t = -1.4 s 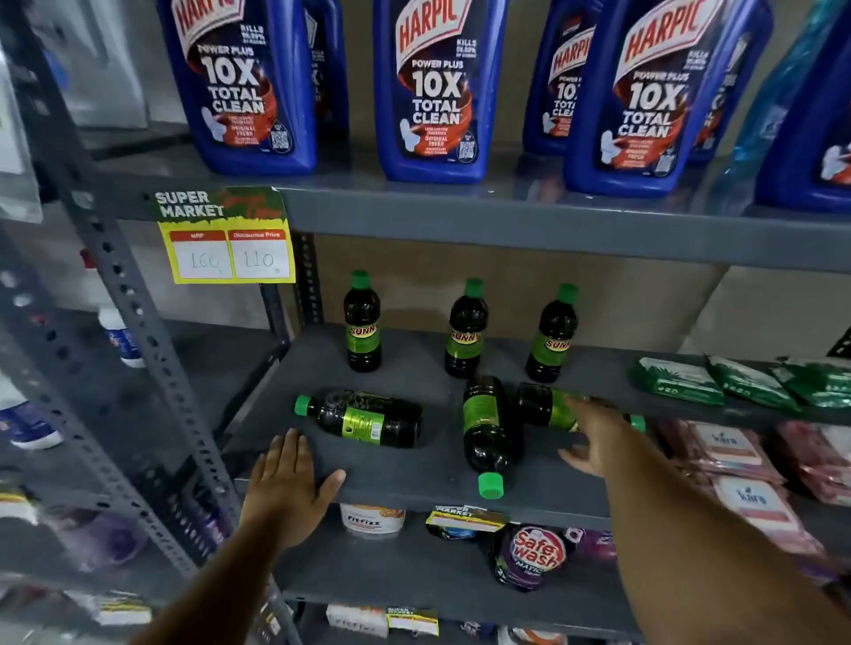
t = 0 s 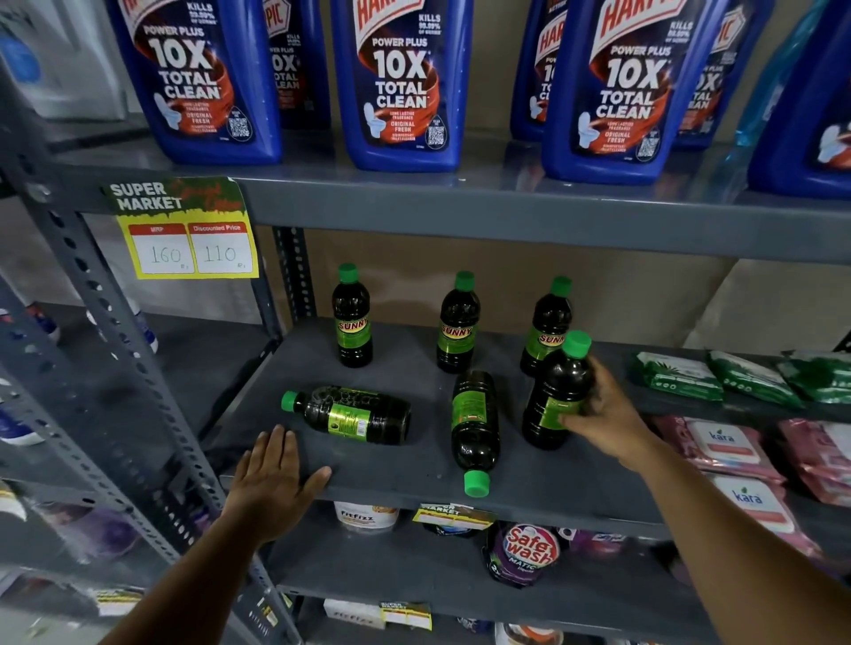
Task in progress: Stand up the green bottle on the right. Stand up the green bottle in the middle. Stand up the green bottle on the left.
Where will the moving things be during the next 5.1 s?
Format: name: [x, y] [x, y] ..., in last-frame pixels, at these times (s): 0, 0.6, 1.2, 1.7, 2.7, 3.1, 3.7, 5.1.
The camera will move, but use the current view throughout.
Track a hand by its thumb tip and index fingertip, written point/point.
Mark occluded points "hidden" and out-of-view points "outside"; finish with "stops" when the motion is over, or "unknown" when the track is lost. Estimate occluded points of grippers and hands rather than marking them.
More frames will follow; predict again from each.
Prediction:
dark bottle with green cap and label: [475, 427] [475, 427] [475, 427] [472, 420] [456, 390] stops
dark bottle with green cap and label: [350, 415] [350, 415] [350, 415] [350, 415] [350, 415] [350, 415] [350, 415] [351, 370]
left hand: [324, 467]/[287, 428] [324, 466]/[287, 427] [324, 467]/[288, 428] [325, 468]/[288, 429] [326, 466]/[287, 426] [325, 466]/[287, 427] [326, 466]/[287, 428] [299, 449]/[282, 417]
right hand: [555, 426]/[571, 358] [532, 430]/[559, 380] [524, 435]/[557, 402] [448, 466]/[473, 416] [442, 350]/[446, 326] [443, 350]/[452, 326] [433, 409]/[471, 368] [314, 413]/[366, 367]

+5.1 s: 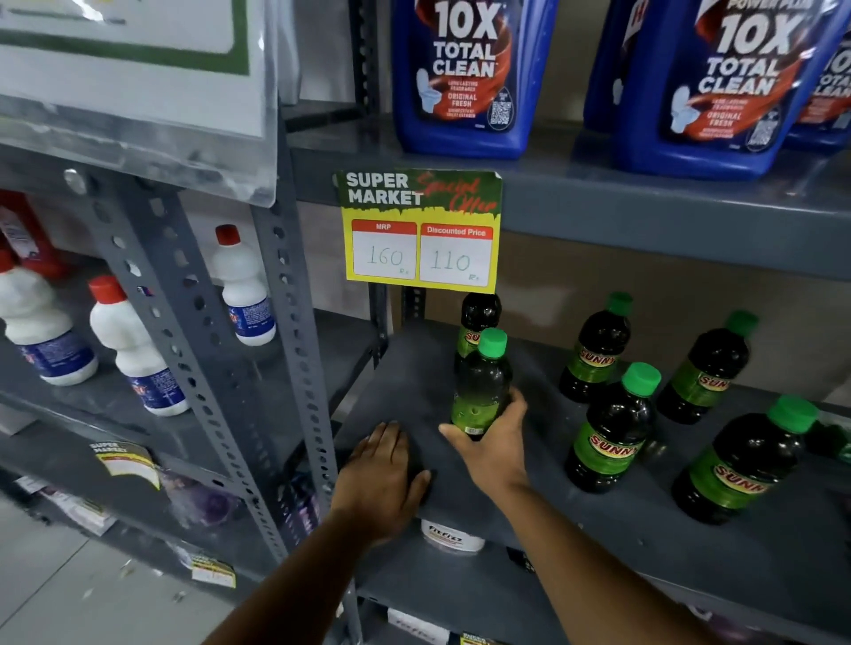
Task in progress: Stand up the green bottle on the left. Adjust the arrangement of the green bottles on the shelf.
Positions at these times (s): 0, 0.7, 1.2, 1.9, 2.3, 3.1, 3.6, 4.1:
dark bottle with green cap and label: [613, 431] [613, 431] [613, 431] [613, 431] [613, 431] [608, 431] [594, 468] [590, 467]
dark bottle with green cap and label: [480, 387] [482, 394] [474, 395] [461, 404] [456, 444] stops
right hand: [440, 428]/[495, 386] [453, 442]/[491, 407] [448, 442]/[483, 408] [441, 454]/[466, 415] [436, 498]/[463, 457] [565, 474]/[618, 433] [551, 519]/[601, 465] [678, 490]/[743, 473]

